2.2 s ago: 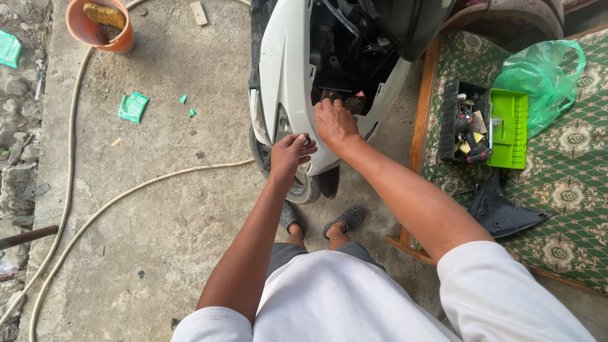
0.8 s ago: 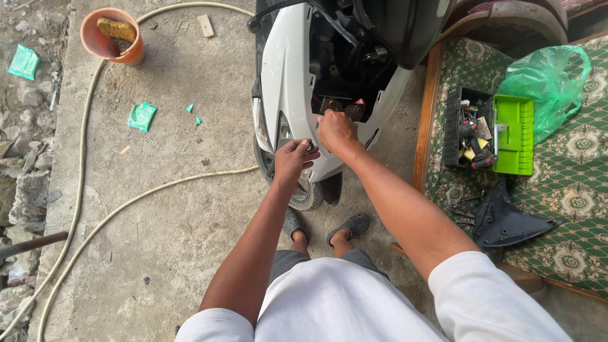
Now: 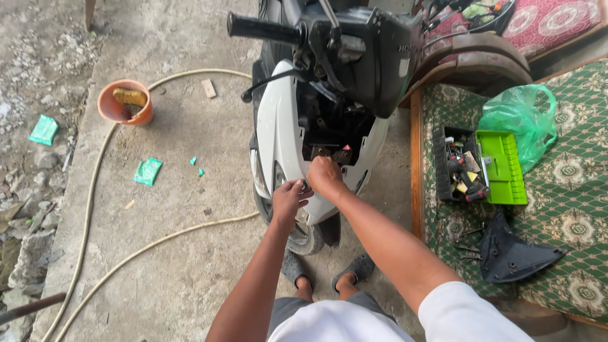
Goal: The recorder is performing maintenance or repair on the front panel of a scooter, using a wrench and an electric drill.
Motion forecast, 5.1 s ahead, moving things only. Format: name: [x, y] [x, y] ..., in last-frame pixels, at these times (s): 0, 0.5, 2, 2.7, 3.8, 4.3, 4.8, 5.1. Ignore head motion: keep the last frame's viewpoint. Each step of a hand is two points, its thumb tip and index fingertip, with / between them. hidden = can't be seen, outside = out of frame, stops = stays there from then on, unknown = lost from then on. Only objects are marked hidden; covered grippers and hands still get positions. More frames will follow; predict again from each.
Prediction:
right hand: [312, 168]/[317, 173] [307, 169]/[315, 174] [311, 175]/[315, 169] [307, 177]/[313, 179] [308, 181]/[313, 180] [308, 181]/[314, 173] [308, 182]/[315, 177] [305, 177]/[313, 179]

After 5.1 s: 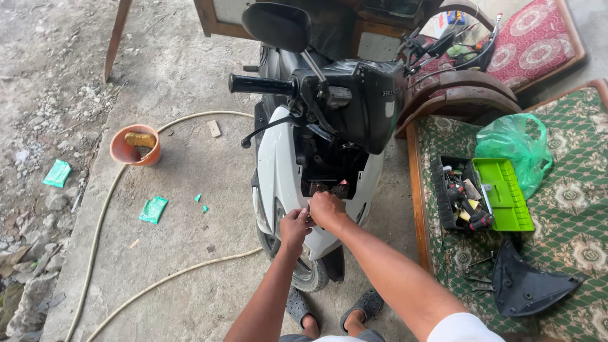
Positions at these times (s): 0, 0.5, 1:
right hand: [310, 204]/[318, 206] [309, 200]/[317, 198] [306, 200]/[311, 194]

